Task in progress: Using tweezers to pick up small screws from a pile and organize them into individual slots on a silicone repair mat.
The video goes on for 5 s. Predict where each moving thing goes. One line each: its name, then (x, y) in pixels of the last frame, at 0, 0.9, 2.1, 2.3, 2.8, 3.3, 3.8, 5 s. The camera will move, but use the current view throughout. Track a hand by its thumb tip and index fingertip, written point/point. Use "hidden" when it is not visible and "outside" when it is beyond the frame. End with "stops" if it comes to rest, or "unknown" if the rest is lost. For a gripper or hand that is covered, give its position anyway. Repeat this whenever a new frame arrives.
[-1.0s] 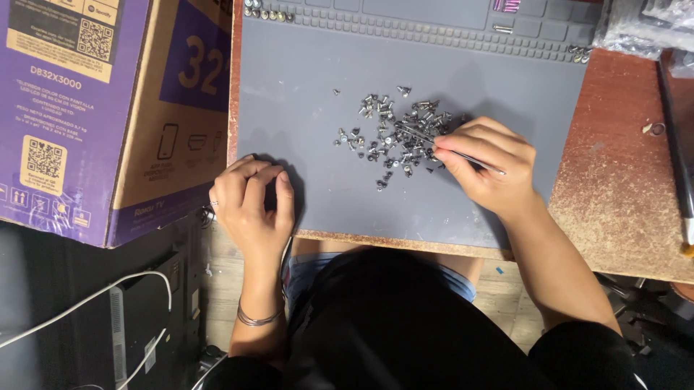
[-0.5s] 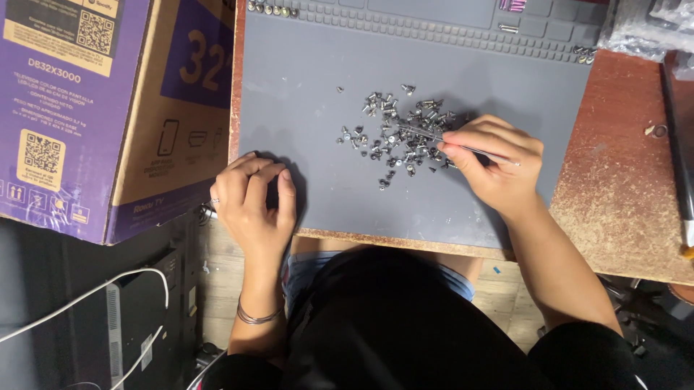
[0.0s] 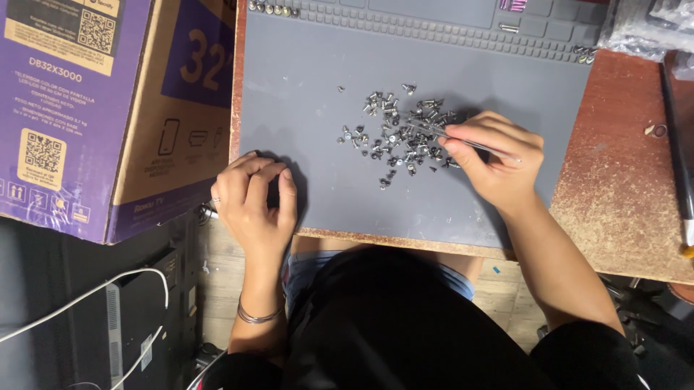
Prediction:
metal tweezers: (465, 141) (466, 157) (445, 167) (441, 169) (443, 165) (441, 168) (434, 182) (405, 161)
right hand: (444, 137)/(447, 132) (441, 152)/(442, 151) (426, 164)/(427, 162) (422, 163)/(422, 162) (423, 159)/(424, 160) (422, 163)/(423, 164) (416, 175)/(418, 179) (388, 157)/(388, 149)

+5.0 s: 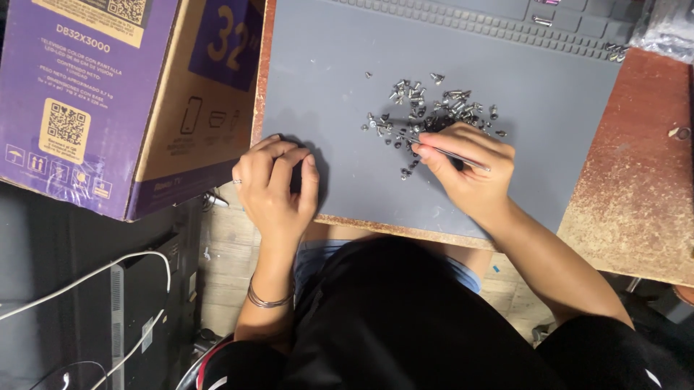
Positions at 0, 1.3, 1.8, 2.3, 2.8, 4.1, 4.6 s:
metal tweezers: (436, 148) (532, 152) (654, 103) (654, 108) (651, 107) (445, 174) (427, 178)
small silver screw: hidden hidden (655, 45) (655, 49) (648, 47) (609, 51) (609, 51)
right hand: (418, 144)/(420, 136) (506, 131)/(512, 128) (653, 92)/(648, 95) (650, 92)/(645, 98) (650, 91)/(645, 97) (431, 169)/(435, 164) (417, 169)/(416, 169)

